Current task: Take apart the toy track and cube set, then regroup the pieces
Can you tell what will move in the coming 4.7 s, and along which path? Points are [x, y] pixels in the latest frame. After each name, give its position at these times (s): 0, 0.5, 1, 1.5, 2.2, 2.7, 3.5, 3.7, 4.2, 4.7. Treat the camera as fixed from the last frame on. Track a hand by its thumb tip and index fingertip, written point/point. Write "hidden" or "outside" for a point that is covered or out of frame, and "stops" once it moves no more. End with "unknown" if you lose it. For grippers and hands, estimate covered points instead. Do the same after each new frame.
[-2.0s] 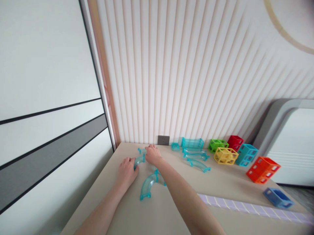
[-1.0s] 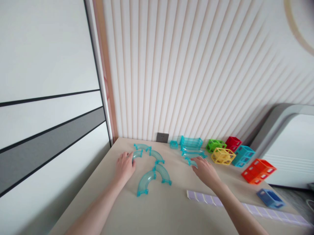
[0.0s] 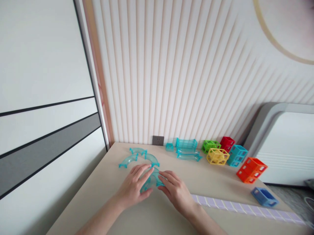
curved teal track piece: [152, 179] [117, 163] [113, 169] [113, 170] [108, 174] stops
long teal track piece: [188, 156] [188, 156] [186, 157] [186, 158] [133, 183] [95, 175] [114, 194] [109, 194] stops
long teal track piece: [188, 154] [188, 154] [186, 155] [186, 156] [141, 178] [164, 149] [157, 151] stops
straight teal half-tube: [186, 145] [186, 145] [186, 145] [186, 145] [186, 145] [186, 145] [186, 145] [186, 145] [184, 150] [195, 167]
straight teal half-tube: [186, 142] [186, 142] [186, 142] [186, 142] [186, 142] [186, 142] [184, 143] [183, 144] [184, 148] [187, 155]
left hand: [150, 186]/[155, 169] [117, 166]/[120, 158] [110, 171]/[112, 166] [110, 173]/[111, 167] [137, 182]/[140, 174] [98, 181]/[100, 171] [113, 205]/[117, 188] [106, 216]/[113, 211] [107, 218]/[113, 216] [109, 218]/[114, 216]
right hand: [159, 186]/[156, 177] [184, 160]/[182, 151] [192, 160]/[191, 151] [190, 161]/[192, 156] [145, 186]/[144, 178] [163, 152]/[164, 150] [182, 147]/[181, 140] [183, 147]/[182, 142] [184, 152]/[184, 147] [185, 158]/[185, 153]

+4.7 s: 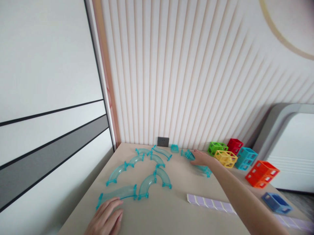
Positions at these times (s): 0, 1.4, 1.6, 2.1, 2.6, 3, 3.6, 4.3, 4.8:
straight teal half-tube: [201, 168] [144, 167] stops
straight teal half-tube: [192, 157] [145, 158] [149, 154] [153, 148] [153, 152] stops
small teal connector: [175, 148] [175, 148] [175, 148] [175, 148] [175, 148] [175, 148] [174, 148] [140, 149] [143, 155]
right hand: [191, 159]/[190, 155] [146, 166]/[144, 156] [147, 158]/[146, 145] [152, 148]/[151, 138] [156, 146]/[150, 140] [144, 171]/[141, 157] [171, 151]/[173, 148] [141, 152]/[140, 150] [150, 177]/[147, 168]

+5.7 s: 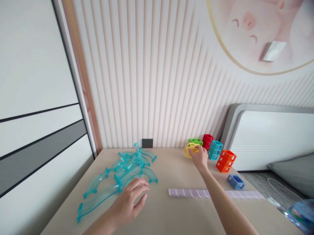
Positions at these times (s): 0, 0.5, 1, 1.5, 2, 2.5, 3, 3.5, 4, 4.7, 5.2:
yellow cube: [188, 152] [143, 170] [142, 176] [144, 182] [142, 185] [142, 185] [144, 184] [139, 177] [110, 153] [116, 152] hidden
yellow cube: [190, 146] [144, 159] [143, 163] [146, 169] [145, 170] [146, 170] [145, 170] [142, 167] [106, 148] hidden hidden
yellow cube: [196, 153] [155, 170] [153, 176] [156, 182] [158, 183] [160, 181] [158, 180] [158, 180] [158, 183] stops
yellow cube: [197, 147] [155, 158] [153, 163] [156, 169] [156, 170] [156, 169] [160, 169] [161, 168] [159, 170] stops
left hand: [145, 194]/[150, 191] [140, 177]/[141, 161] [146, 183]/[138, 161] [148, 191]/[141, 165] [142, 193]/[143, 164] [140, 190]/[142, 164] [145, 188]/[149, 172] [134, 175]/[140, 166] [115, 151]/[111, 148] [120, 149]/[118, 153] unknown
right hand: [188, 146]/[192, 147] [154, 180]/[158, 171] [151, 186]/[158, 163] [155, 190]/[161, 165] [162, 190]/[161, 166] [162, 186]/[160, 167] [155, 185]/[159, 169] [158, 183]/[159, 170] [155, 187]/[157, 174] [154, 189]/[156, 174] [154, 189]/[156, 174]

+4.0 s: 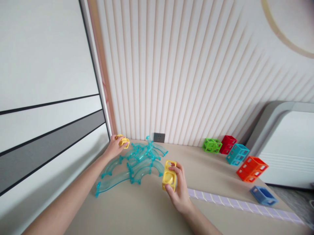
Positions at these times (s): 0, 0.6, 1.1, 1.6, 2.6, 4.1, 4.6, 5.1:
yellow cube: [121, 138] hidden hidden hidden [143, 142] stops
yellow cube: [169, 180] [169, 180] [168, 180] [168, 179] [158, 176] [120, 151] [119, 151] [117, 151]
yellow cube: [171, 166] [170, 167] [170, 167] [169, 166] [166, 180] [171, 162] [179, 158] [179, 158]
green cube: [209, 147] [209, 147] [209, 147] [209, 147] [209, 147] [209, 147] [208, 144] [190, 139]
green cube: [209, 142] [209, 142] [209, 142] [209, 142] [209, 142] [209, 142] [208, 141] [188, 138]
green cube: [216, 143] [216, 143] [216, 143] [216, 143] [216, 143] [216, 143] [214, 141] [197, 137]
green cube: [217, 148] [217, 148] [217, 148] [217, 148] [217, 148] [217, 148] [209, 143] [201, 138]
left hand: [128, 142]/[125, 138] [133, 141]/[131, 144] unknown
right hand: [166, 183]/[168, 170] [165, 185]/[167, 170] [165, 185]/[167, 170] [165, 183]/[167, 169] [174, 176]/[161, 170] [176, 164]/[175, 155] [205, 143]/[207, 140] [195, 141]/[197, 141]

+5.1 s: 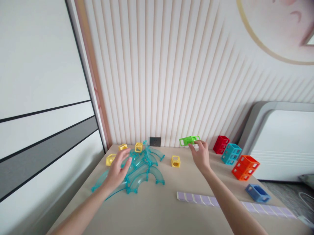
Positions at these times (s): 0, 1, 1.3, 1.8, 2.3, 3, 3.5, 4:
green cube: [185, 142] [145, 180] [137, 179] [140, 180] [144, 182] [148, 187] [148, 191] [152, 189]
green cube: [184, 141] [144, 167] [143, 167] [142, 167] [143, 168] [151, 172] stops
green cube: [192, 139] [152, 165] [153, 166] [150, 166] [149, 167] [154, 174] [153, 176] [155, 174]
green cube: [196, 140] [157, 178] [163, 176] [159, 177] [155, 181] [156, 190] [156, 194] [159, 190]
left hand: [130, 158]/[131, 150] [148, 183]/[149, 168] [137, 172]/[145, 166] [142, 175]/[147, 167] [146, 182]/[149, 170] [150, 189]/[150, 169] [150, 194]/[151, 172] [150, 197]/[152, 171]
right hand: [190, 143]/[192, 143] [159, 184]/[158, 171] [167, 177]/[164, 168] [161, 183]/[161, 168] [162, 178]/[162, 166] [158, 179]/[157, 173] [157, 184]/[157, 178] [160, 180]/[160, 173]

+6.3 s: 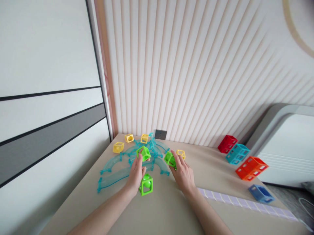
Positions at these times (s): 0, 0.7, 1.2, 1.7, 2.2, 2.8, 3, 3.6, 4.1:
yellow cube: [181, 155] [181, 155] [181, 155] [181, 155] [181, 155] [173, 151] stops
green cube: [146, 186] [145, 181] [145, 177] [147, 174] [150, 177] stops
green cube: [144, 153] [137, 153] [133, 153] stops
orange cube block: [252, 168] [252, 168] [252, 168] [252, 168] [252, 168] [252, 168] [252, 168] [247, 166] [188, 144]
right hand: [171, 164]/[170, 151] [171, 163]/[172, 157] [171, 161]/[171, 149] [167, 164]/[166, 158] [181, 158]/[181, 154] [182, 158]/[179, 154] [193, 156]/[191, 151] [245, 165]/[251, 160] [189, 150]/[199, 143]

